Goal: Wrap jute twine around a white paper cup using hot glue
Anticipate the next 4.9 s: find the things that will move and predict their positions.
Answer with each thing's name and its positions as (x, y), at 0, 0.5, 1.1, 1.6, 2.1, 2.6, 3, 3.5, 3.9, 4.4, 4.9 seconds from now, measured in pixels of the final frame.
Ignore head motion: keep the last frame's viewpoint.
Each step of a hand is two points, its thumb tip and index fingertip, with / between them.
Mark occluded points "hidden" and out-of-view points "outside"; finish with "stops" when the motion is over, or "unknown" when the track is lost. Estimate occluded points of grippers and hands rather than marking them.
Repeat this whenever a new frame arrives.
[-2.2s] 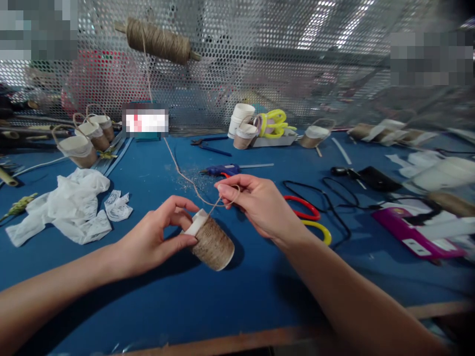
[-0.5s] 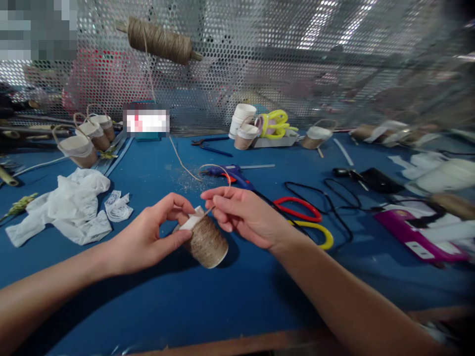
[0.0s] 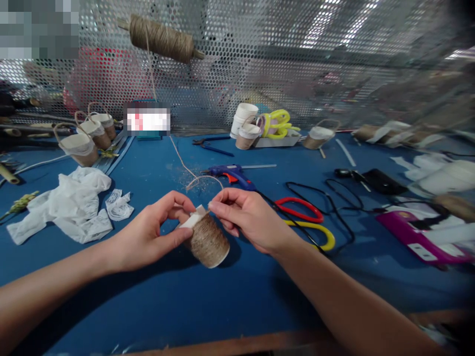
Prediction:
twine-wrapped white paper cup: (206, 238) (209, 239) (208, 236) (213, 229) (207, 228) (201, 229) (204, 231) (202, 233) (203, 232) (206, 236) (206, 229)
jute twine strand: (212, 203) (214, 200) (215, 190) (218, 185) (219, 186) (203, 196) (209, 191) (204, 194) (203, 193) (180, 204) (184, 205)
left hand: (192, 228)/(192, 215) (191, 229)/(192, 215) (188, 226)/(190, 214) (193, 220)/(191, 207) (198, 232)/(192, 229) (201, 233)/(193, 236) (197, 236)/(194, 238) (204, 239)/(198, 235) (197, 227)/(188, 235) (198, 231)/(195, 236) (197, 228)/(188, 237)
right hand: (208, 205)/(214, 209) (208, 203)/(214, 208) (207, 199)/(211, 209) (212, 192)/(217, 204) (211, 198)/(215, 207) (204, 211)/(203, 213) (206, 207)/(205, 209) (203, 210)/(204, 213) (205, 210)/(205, 211) (189, 212)/(186, 209) (229, 171)/(230, 169)

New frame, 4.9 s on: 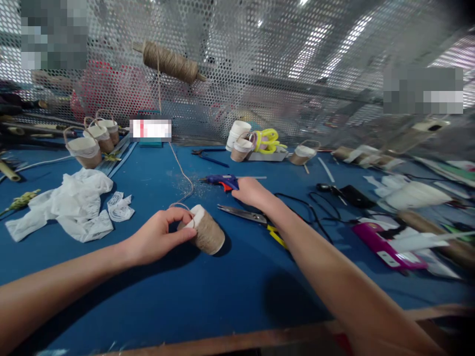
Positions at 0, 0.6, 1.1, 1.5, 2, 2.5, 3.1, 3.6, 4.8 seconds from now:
twine-wrapped white paper cup: (205, 230) (201, 219) stops
jute twine strand: (186, 208) (182, 199) stops
blue hot glue gun: (225, 182) (242, 191) (245, 211) (245, 212) (245, 213) (244, 216) (247, 211) (246, 215) hidden
left hand: (197, 229)/(188, 237) (190, 218)/(185, 224) stops
right hand: (225, 180)/(225, 178) (233, 207)/(230, 207) (238, 227)/(231, 234) (248, 222)/(226, 226) (244, 220)/(233, 228) (238, 221)/(232, 225) (246, 214)/(238, 228) (242, 222)/(232, 229) unknown

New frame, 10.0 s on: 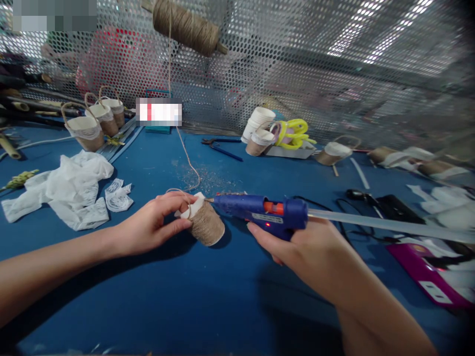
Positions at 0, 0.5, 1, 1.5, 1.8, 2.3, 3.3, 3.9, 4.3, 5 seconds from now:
twine-wrapped white paper cup: (204, 221) (204, 221) (204, 221) (204, 221) (204, 220) (204, 220) (203, 222) (205, 225) (209, 236) (212, 247)
jute twine strand: (183, 193) (183, 193) (183, 192) (183, 193) (183, 192) (183, 191) (185, 192) (206, 181) (224, 204) (223, 207)
blue hot glue gun: (263, 211) (266, 214) (261, 225) (265, 221) (263, 210) (257, 206) (239, 178) (240, 181) stops
left hand: (190, 220)/(184, 224) (190, 221)/(184, 224) (190, 219)/(187, 223) (190, 219)/(187, 224) (190, 220)/(185, 223) (189, 219)/(184, 224) (190, 220)/(185, 225) (191, 222)/(192, 224) (195, 229)/(198, 232) (195, 240)/(196, 245)
right hand: (283, 230)/(248, 227) (269, 232)/(246, 235) (249, 235)/(255, 252) (252, 234)/(258, 256) (263, 224)/(244, 228) (248, 217)/(273, 249) (232, 176)/(237, 178) (204, 186)/(207, 189) (227, 196)/(229, 198) (221, 208)/(224, 211)

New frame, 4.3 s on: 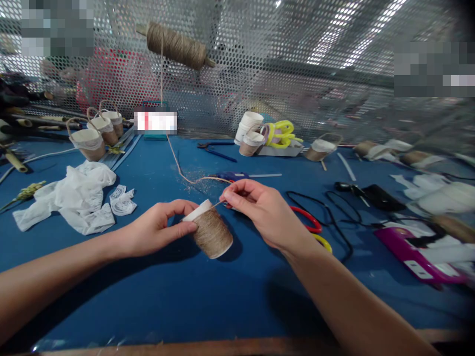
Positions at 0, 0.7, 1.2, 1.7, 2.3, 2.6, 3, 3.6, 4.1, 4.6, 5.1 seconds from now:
twine-wrapped white paper cup: (210, 230) (213, 239) (213, 238) (205, 234) (198, 232) stops
jute twine strand: (221, 201) (220, 204) (223, 189) (216, 190) (211, 197) (211, 197) (211, 199) (213, 205) (212, 204) (206, 199) (209, 197)
left hand: (197, 224)/(200, 227) (198, 234)/(198, 239) (197, 230)/(199, 234) (197, 227)/(201, 228) (198, 229)/(197, 230) (198, 228)/(197, 228) (197, 227)/(196, 227) (196, 226)/(195, 225) (197, 228)/(197, 226) (197, 230)/(194, 231) (198, 232)/(196, 227)
right hand: (223, 194)/(225, 195) (219, 205)/(222, 207) (219, 203)/(223, 209) (217, 204)/(221, 209) (217, 210)/(219, 213) (217, 211)/(220, 215) (215, 210)/(218, 215) (216, 215)/(219, 220) (218, 214)/(220, 220) (211, 211)/(216, 215) (212, 210)/(216, 214)

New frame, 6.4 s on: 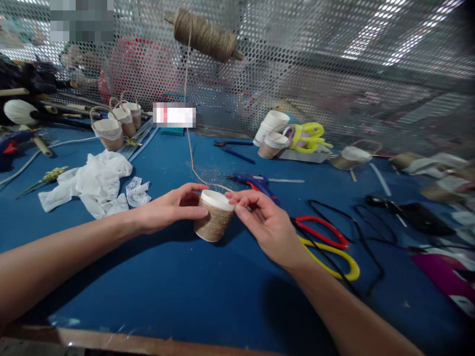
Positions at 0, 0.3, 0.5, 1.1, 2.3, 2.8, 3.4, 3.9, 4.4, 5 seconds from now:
twine-wrapped white paper cup: (213, 217) (212, 215) (212, 215) (215, 212) (215, 213) (215, 212) (213, 216) (208, 222) (212, 233) (212, 234)
jute twine strand: (229, 191) (226, 193) (225, 194) (231, 189) (232, 189) (230, 189) (224, 200) (221, 203) (224, 204) (215, 209)
left hand: (210, 210)/(213, 190) (211, 208)/(214, 192) (212, 210)/(214, 193) (207, 212)/(205, 199) (208, 214)/(205, 200) (206, 213)/(210, 201) (216, 220)/(215, 203) (216, 223)/(207, 220) (219, 227)/(206, 224) (216, 223)/(214, 230)
right hand: (237, 206)/(241, 210) (236, 207)/(239, 211) (236, 208)/(238, 211) (237, 203)/(239, 205) (236, 202)/(240, 206) (236, 203)/(238, 207) (234, 207)/(236, 213) (229, 209)/(232, 214) (227, 212)/(231, 217) (223, 218)/(227, 223)

